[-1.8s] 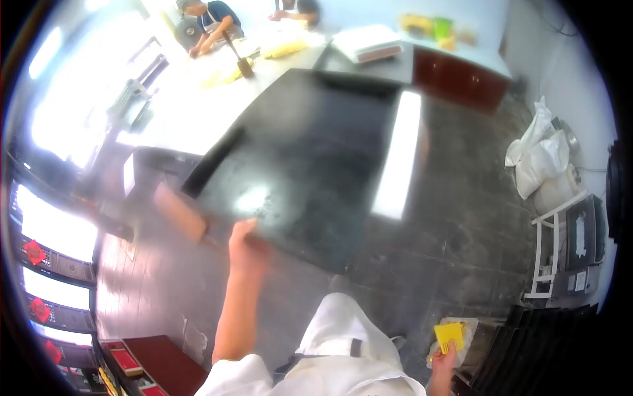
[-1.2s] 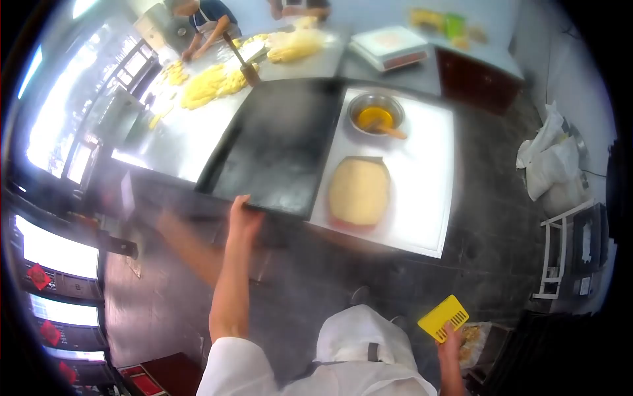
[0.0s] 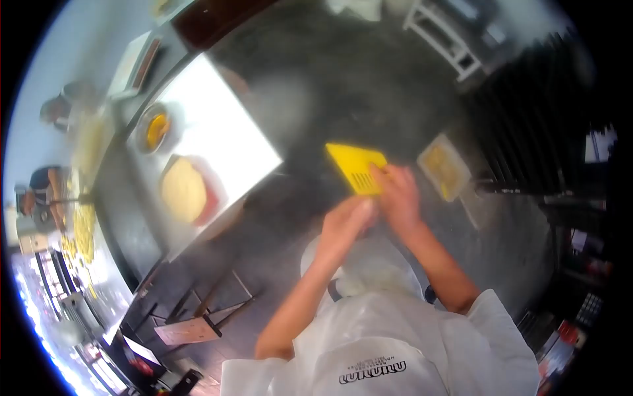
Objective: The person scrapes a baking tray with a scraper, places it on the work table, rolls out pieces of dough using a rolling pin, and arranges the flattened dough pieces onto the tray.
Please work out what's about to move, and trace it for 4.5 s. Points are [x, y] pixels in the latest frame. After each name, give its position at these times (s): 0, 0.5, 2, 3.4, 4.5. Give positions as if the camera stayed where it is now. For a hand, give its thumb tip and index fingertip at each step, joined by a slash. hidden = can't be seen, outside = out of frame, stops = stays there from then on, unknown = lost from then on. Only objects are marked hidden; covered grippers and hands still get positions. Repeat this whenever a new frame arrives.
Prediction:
yellow plastic scraper: [358, 168] [410, 185] [459, 152] [388, 186] [417, 148]
left hand: [366, 204]/[370, 200] [434, 201]/[432, 203] [504, 123]/[503, 125] [444, 153]/[443, 153] [447, 141]/[442, 141]
right hand: [382, 189]/[374, 167] [472, 204]/[475, 191] [516, 142]/[511, 143] [490, 166]/[491, 167] [469, 167]/[469, 167]

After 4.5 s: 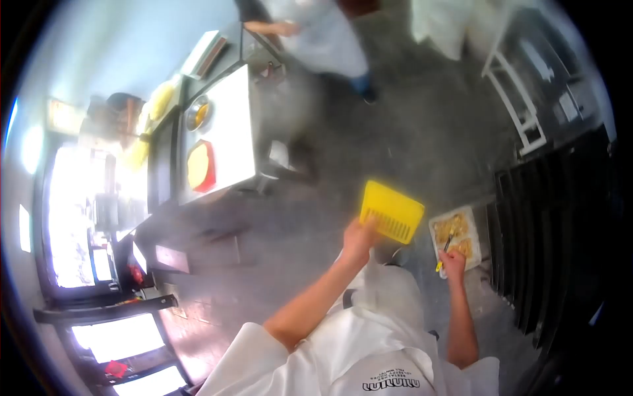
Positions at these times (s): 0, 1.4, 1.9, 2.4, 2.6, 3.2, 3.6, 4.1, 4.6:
yellow plastic scraper: [392, 211] [429, 190] [346, 148] [226, 121] stops
left hand: [374, 218]/[375, 216] [394, 223]/[404, 219] [377, 222]/[373, 219] [302, 231]/[302, 230] [256, 224]/[254, 224] [227, 264]/[234, 264] [197, 264]/[208, 254] [203, 313]/[208, 311] [224, 331]/[228, 330]
right hand: [442, 256]/[442, 256] [434, 183]/[433, 187] [338, 141]/[337, 143] [268, 184]/[272, 188] [267, 206]/[274, 209] [193, 254]/[196, 257] [214, 254]/[209, 251] [243, 241]/[247, 240] [164, 266]/[167, 266]

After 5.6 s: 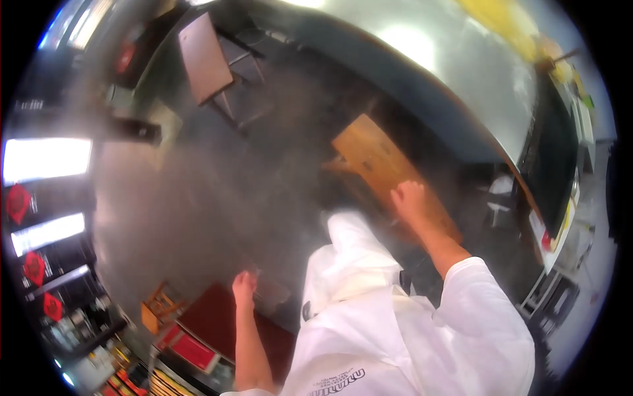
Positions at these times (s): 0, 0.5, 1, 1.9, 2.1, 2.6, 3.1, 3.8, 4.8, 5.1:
wooden rolling pin: [545, 65] [545, 65] [545, 65] [545, 65] [545, 65] [545, 65] [545, 65] [548, 68] [492, 47] [499, 57]
flat yellow dough piece: hidden outside outside outside outside outside outside [446, 37] [442, 32] [442, 31]
left hand: [247, 272]/[249, 272] [233, 180]/[236, 181] [240, 66]/[245, 68] outside outside outside outside [455, 23]/[460, 18] [472, 47]/[467, 22] [476, 48]/[468, 23]
right hand: [395, 191]/[401, 192] [373, 113]/[375, 120] [366, 101]/[368, 119] [386, 92]/[385, 104] [438, 36]/[435, 48] [454, 26]/[453, 30] [499, 43]/[498, 46] [540, 60]/[549, 69] [492, 50]/[499, 40] [501, 63]/[512, 57]

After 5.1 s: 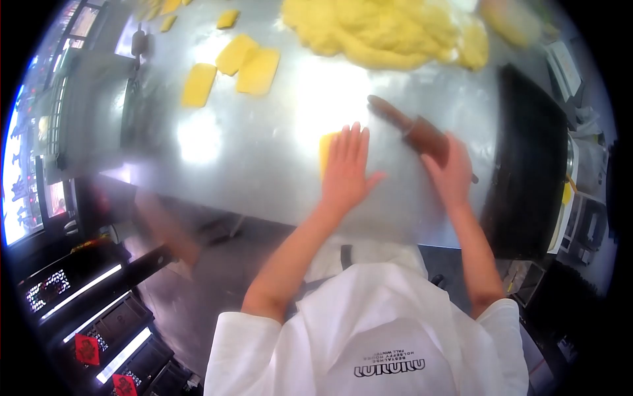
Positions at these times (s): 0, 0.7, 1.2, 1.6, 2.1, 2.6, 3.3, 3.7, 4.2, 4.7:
wooden rolling pin: [427, 140] [343, 134] [355, 130] [406, 100] stops
flat yellow dough piece: [336, 155] [342, 164] [342, 164] [347, 159] [452, 200] [520, 241] [505, 235] stops
left hand: [385, 172]/[364, 131] [306, 124]/[294, 140] [300, 120]/[293, 123] [333, 140]/[329, 128] [442, 220]/[452, 212] [532, 222]/[523, 228] [509, 221]/[509, 213] [509, 225]/[509, 216] [511, 219]/[510, 214] [509, 216]/[511, 211]
right hand: [430, 159]/[448, 134] [359, 118]/[367, 104] [377, 108]/[382, 99] [423, 118]/[434, 108] [471, 201]/[446, 195] [531, 247]/[527, 232] [510, 247]/[505, 254] [515, 247]/[513, 249] [501, 242]/[496, 240] [504, 241]/[499, 239]

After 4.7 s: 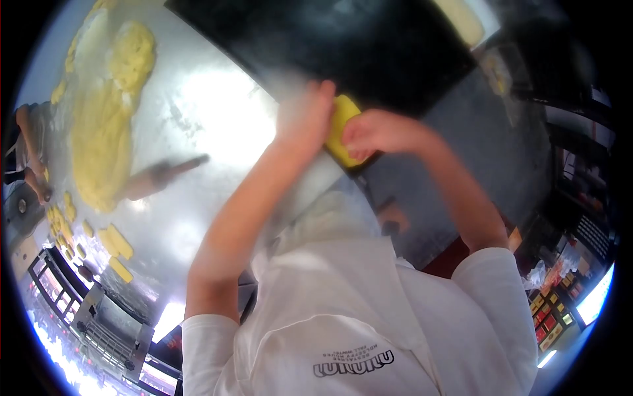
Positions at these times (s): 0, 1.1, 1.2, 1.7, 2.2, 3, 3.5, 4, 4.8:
wooden rolling pin: [149, 181] [149, 181] [149, 181] [149, 181] [149, 181] [149, 181] [149, 181] [160, 182] [167, 174]
flat yellow dough piece: [121, 243] [121, 243] [121, 243] [121, 243] [121, 243] [121, 243] [121, 243] [119, 243] [156, 240]
left hand: [328, 107]/[323, 99] [343, 158]/[325, 132] [341, 158]/[326, 133] [322, 163]/[321, 135] [354, 189]/[349, 165] [297, 190]/[303, 171] [211, 225]/[208, 215] [107, 240]/[101, 230] [175, 261]/[163, 254]
right hand: [350, 141]/[347, 143] [341, 98]/[338, 92] [340, 95]/[335, 89] [367, 89]/[362, 81] [379, 119]/[377, 113] [363, 152]/[372, 139] [195, 182]/[171, 154] [169, 199]/[153, 171] [174, 201]/[176, 166]

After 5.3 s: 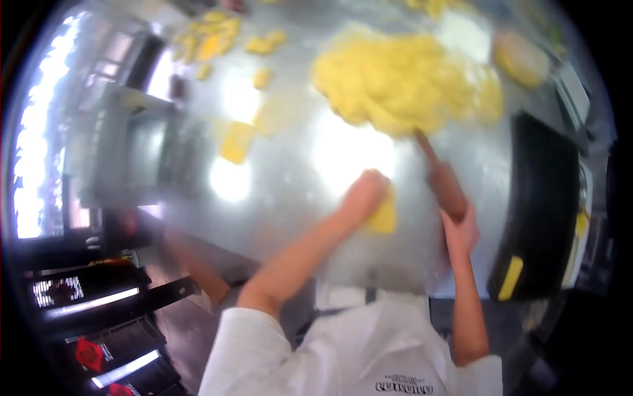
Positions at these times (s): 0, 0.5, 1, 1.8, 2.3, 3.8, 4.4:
wooden rolling pin: [447, 190] [449, 189] [402, 217] [381, 240] [440, 192] [450, 189] [495, 207]
flat yellow dough piece: [378, 208] [372, 209] [376, 213] [376, 213] [376, 213] [382, 216] [506, 268]
left hand: [385, 197]/[384, 186] [410, 213]/[391, 175] [326, 198]/[321, 184] [342, 221]/[333, 231] [402, 226]/[383, 191] [374, 196]/[368, 190] [493, 294]/[506, 285]
right hand: [444, 210]/[467, 196] [447, 213]/[470, 192] [413, 235]/[420, 199] [385, 247]/[396, 212] [443, 203]/[455, 191] [466, 205]/[479, 193] [509, 276]/[503, 264]

